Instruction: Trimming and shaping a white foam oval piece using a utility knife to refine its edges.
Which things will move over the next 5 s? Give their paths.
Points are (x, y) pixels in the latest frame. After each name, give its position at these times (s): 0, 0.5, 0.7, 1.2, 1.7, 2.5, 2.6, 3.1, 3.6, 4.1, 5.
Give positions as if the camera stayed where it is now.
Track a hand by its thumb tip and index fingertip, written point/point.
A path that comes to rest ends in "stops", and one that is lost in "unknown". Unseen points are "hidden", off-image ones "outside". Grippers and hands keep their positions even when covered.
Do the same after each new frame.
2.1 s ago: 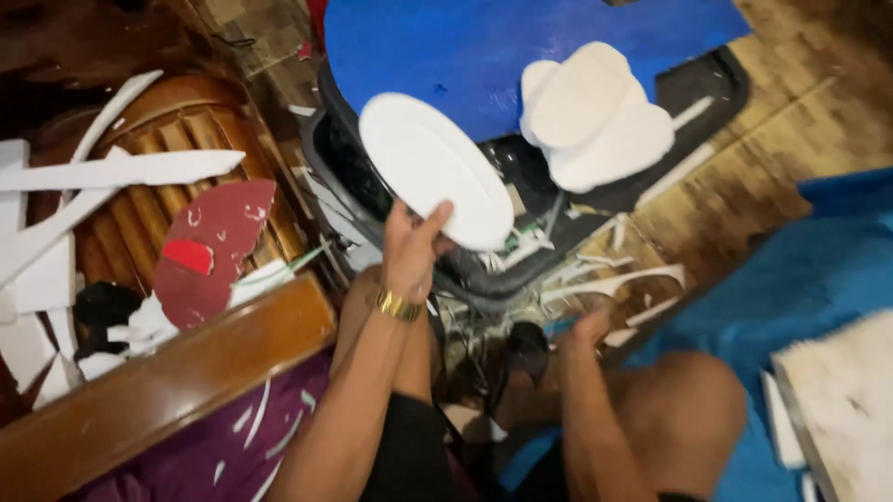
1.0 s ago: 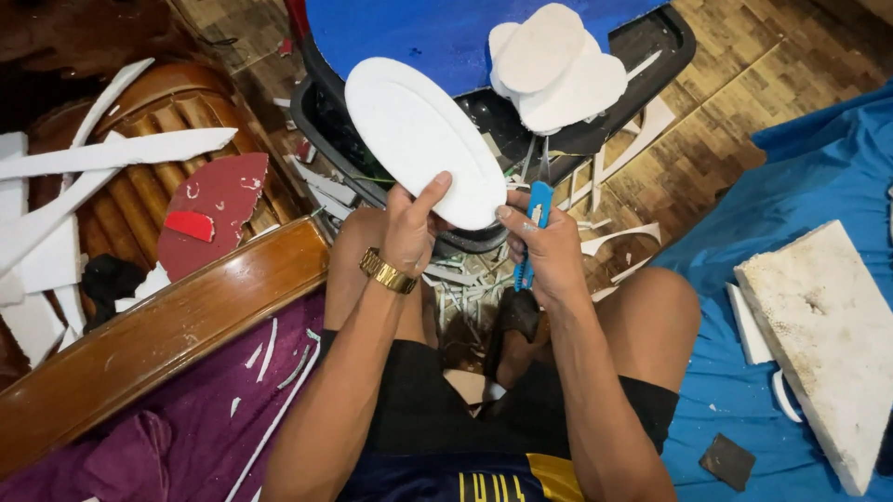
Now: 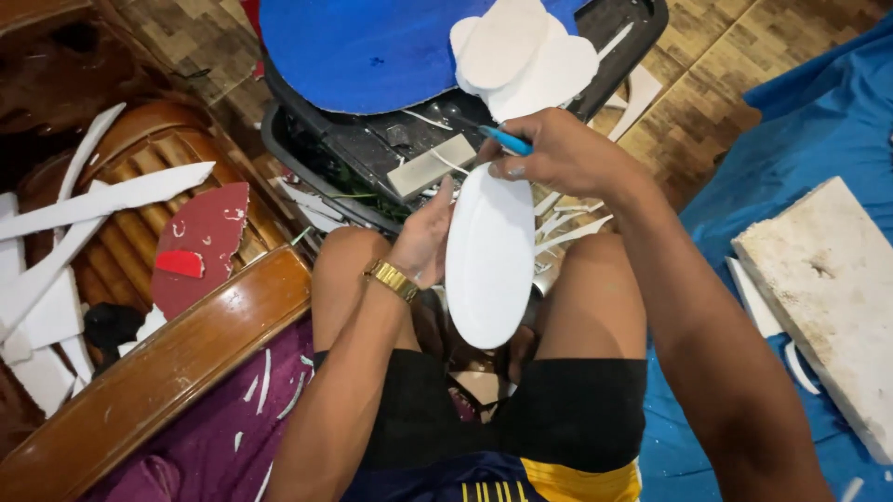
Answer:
white foam oval plate: (490, 255) (479, 243) (479, 244) (473, 243) (472, 241) (472, 243) (471, 242) (474, 237) (445, 203) (427, 197) (427, 192)
blue utility knife: (512, 142) (544, 193) (537, 205) (524, 185) (527, 180) (524, 192) (525, 189) (524, 203) (479, 221) (402, 224) (407, 224)
left hand: (435, 178)/(490, 192) (442, 173)/(505, 181) (450, 176)/(503, 188) (444, 171)/(503, 177) (444, 171)/(506, 177) (435, 176)/(469, 179) (440, 173)/(479, 177) (446, 173)/(478, 181) (403, 172)/(452, 153) (370, 181)/(411, 142) (367, 182)/(403, 142)
right hand: (494, 177)/(496, 171) (547, 203)/(545, 149) (551, 224)/(540, 188) (541, 202)/(521, 169) (536, 201)/(526, 166) (522, 202)/(519, 181) (520, 200)/(520, 180) (518, 219)/(523, 211) (470, 237)/(468, 242) (401, 245)/(409, 205) (405, 246)/(414, 214)

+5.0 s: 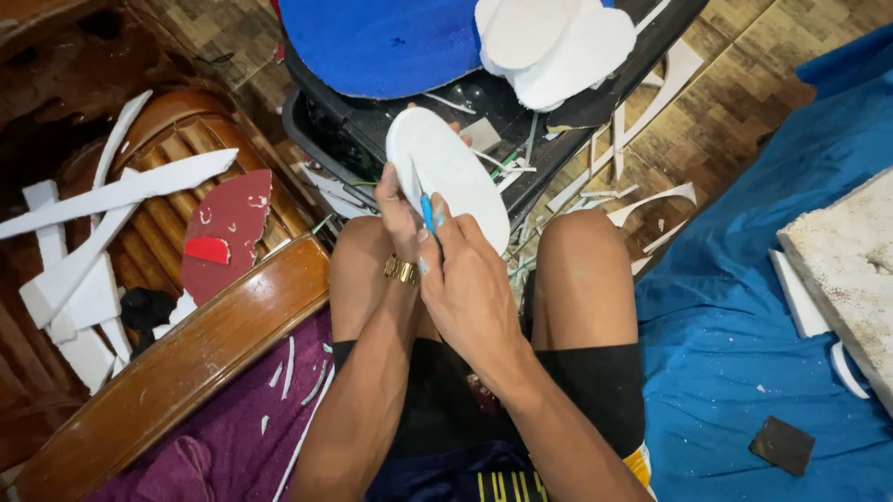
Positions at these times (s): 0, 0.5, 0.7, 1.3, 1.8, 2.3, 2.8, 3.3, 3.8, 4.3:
white foam oval plate: (448, 179) (455, 196) (478, 228) (491, 246) stops
blue utility knife: (427, 213) (494, 193) (560, 170) (563, 145) (566, 142) (560, 147) (563, 148) (567, 152) (573, 159) (576, 164)
left hand: (386, 168)/(424, 126) (400, 157)/(433, 134) (455, 143)/(499, 150) (495, 169)/(537, 185) (494, 171)/(530, 182) (491, 173)/(522, 185) (494, 175)/(531, 189) (494, 177)/(536, 194) (495, 178)/(533, 195) (499, 179)/(540, 200)
right hand: (425, 237)/(435, 202) (494, 218)/(491, 206) (571, 180)/(570, 167) (587, 153)/(564, 140) (585, 144)/(565, 139) (589, 144)/(561, 139) (584, 154)/(565, 146) (579, 159)/(567, 148) (590, 163)/(574, 150) (603, 171)/(577, 156)

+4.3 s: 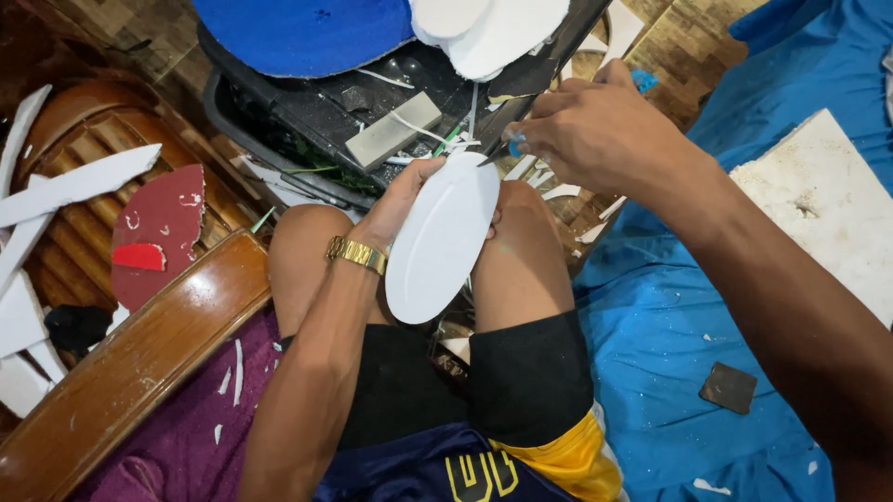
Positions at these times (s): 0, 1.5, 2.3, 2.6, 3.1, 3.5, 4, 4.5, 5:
blue utility knife: (518, 139) (522, 170) (517, 188) (513, 192) (517, 201) (511, 212) (519, 204) (467, 211) (493, 201)
left hand: (441, 161)/(487, 179) (450, 152)/(486, 165) (443, 150)/(482, 164) (443, 151)/(484, 163) (442, 148)/(485, 160) (437, 156)/(467, 165) (423, 157)/(452, 168) (402, 147)/(436, 165) (408, 147)/(445, 160)
right hand: (546, 144)/(518, 131) (534, 177)/(543, 181) (526, 200)/(532, 206) (525, 202)/(523, 206) (521, 208)/(521, 205) (514, 215)/(516, 220) (501, 209)/(514, 183) (467, 223)/(471, 196) (487, 211)/(497, 180)

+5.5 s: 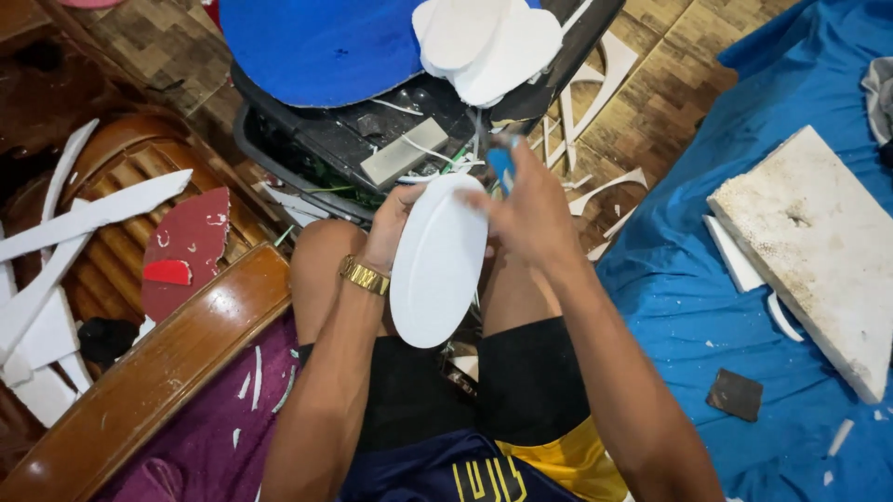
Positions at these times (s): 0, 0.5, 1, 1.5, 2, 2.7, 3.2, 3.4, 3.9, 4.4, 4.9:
white foam oval plate: (438, 259) (436, 258) (440, 254) (441, 255) (475, 168) (389, 138) (388, 135) (386, 136) (378, 135) (373, 136) (370, 137)
blue utility knife: (501, 166) (522, 166) (534, 186) (530, 192) (589, 149) (512, 211) (499, 219) (494, 220) (480, 220) (472, 222) (468, 223)
left hand: (407, 188)/(427, 185) (428, 183)/(460, 182) (437, 179)/(471, 181) (431, 177)/(462, 183) (399, 154)/(445, 165) (406, 161)/(405, 157) (412, 163)/(409, 162) (411, 163)/(408, 161) (406, 160)/(404, 160) (400, 160)/(400, 159) (398, 160)/(397, 158)
right hand: (465, 194)/(503, 141) (505, 172)/(512, 145) (524, 200)/(517, 172) (526, 199)/(522, 177) (542, 176)/(551, 170) (513, 225)/(513, 196) (499, 227)/(498, 201) (496, 231)/(494, 205) (481, 231)/(478, 209) (477, 232)/(473, 215) (469, 229)/(468, 214)

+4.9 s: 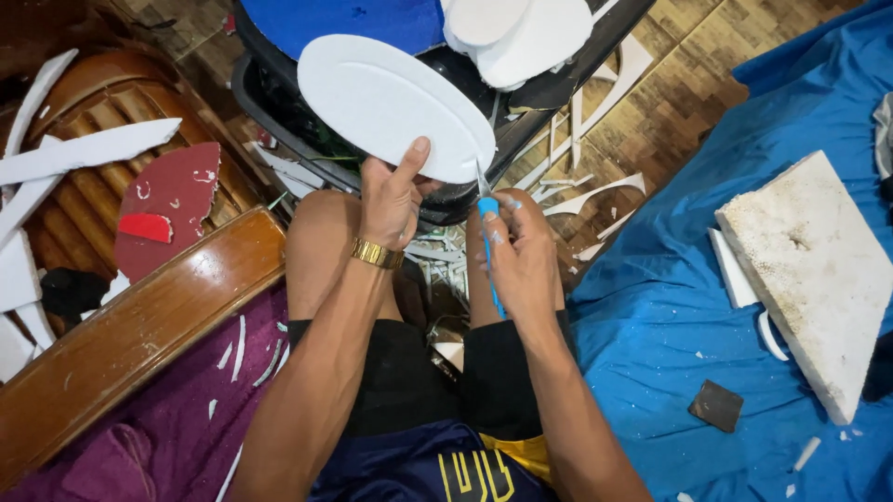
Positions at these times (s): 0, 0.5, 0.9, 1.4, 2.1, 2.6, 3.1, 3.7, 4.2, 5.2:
white foam oval plate: (396, 109) (396, 109) (394, 109) (394, 114) (410, 122) (516, 138) (467, 182) (468, 180) (465, 179) (461, 176)
blue utility knife: (488, 212) (479, 217) (471, 215) (468, 205) (492, 181) (616, 111) (542, 132) (523, 140) (517, 147) (509, 158)
left hand: (424, 137)/(420, 135) (422, 140)/(419, 136) (421, 141)/(418, 137) (408, 138)/(417, 137) (394, 145)/(437, 127) (473, 211)/(473, 188) (458, 152)/(454, 142) (458, 150)/(454, 148) (454, 149)/(450, 148) (449, 148)/(446, 147)
right hand: (490, 218)/(488, 202) (479, 218)/(480, 206) (471, 214)/(471, 204) (472, 202)/(476, 192) (501, 174)/(506, 167) (590, 110)/(611, 98) (541, 152)/(542, 104) (535, 158)/(526, 131) (525, 172)/(521, 146) (511, 193)/(507, 140)

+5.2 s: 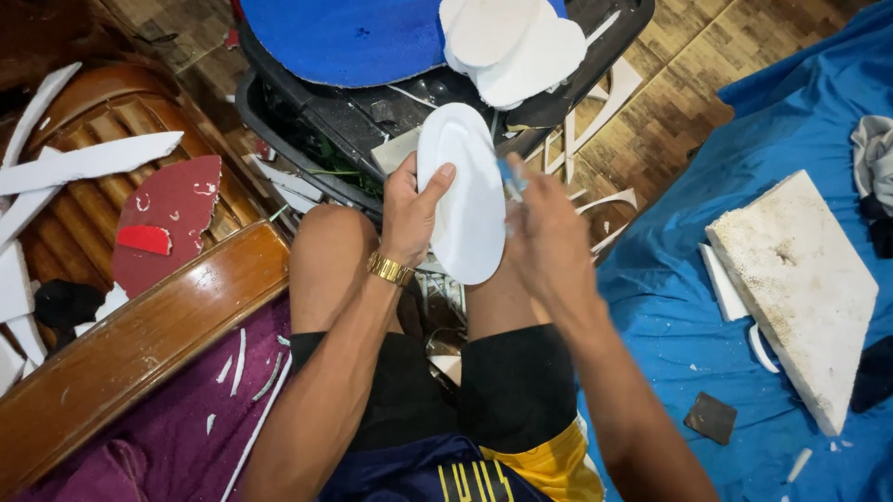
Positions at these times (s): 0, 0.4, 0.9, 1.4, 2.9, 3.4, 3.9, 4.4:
blue utility knife: (511, 177) (479, 189) (471, 190) (469, 194) (518, 188) (513, 167) stops
thin curved foam strip: hidden (483, 153) (483, 156) (486, 164) (509, 200) (504, 214) stops
right hand: (511, 211)/(509, 159) (481, 223)/(479, 169) (468, 223)/(477, 168) (462, 231)/(472, 179) (508, 222)/(527, 182) (521, 187)/(515, 154) (519, 178)/(516, 149) (522, 182)/(516, 158)

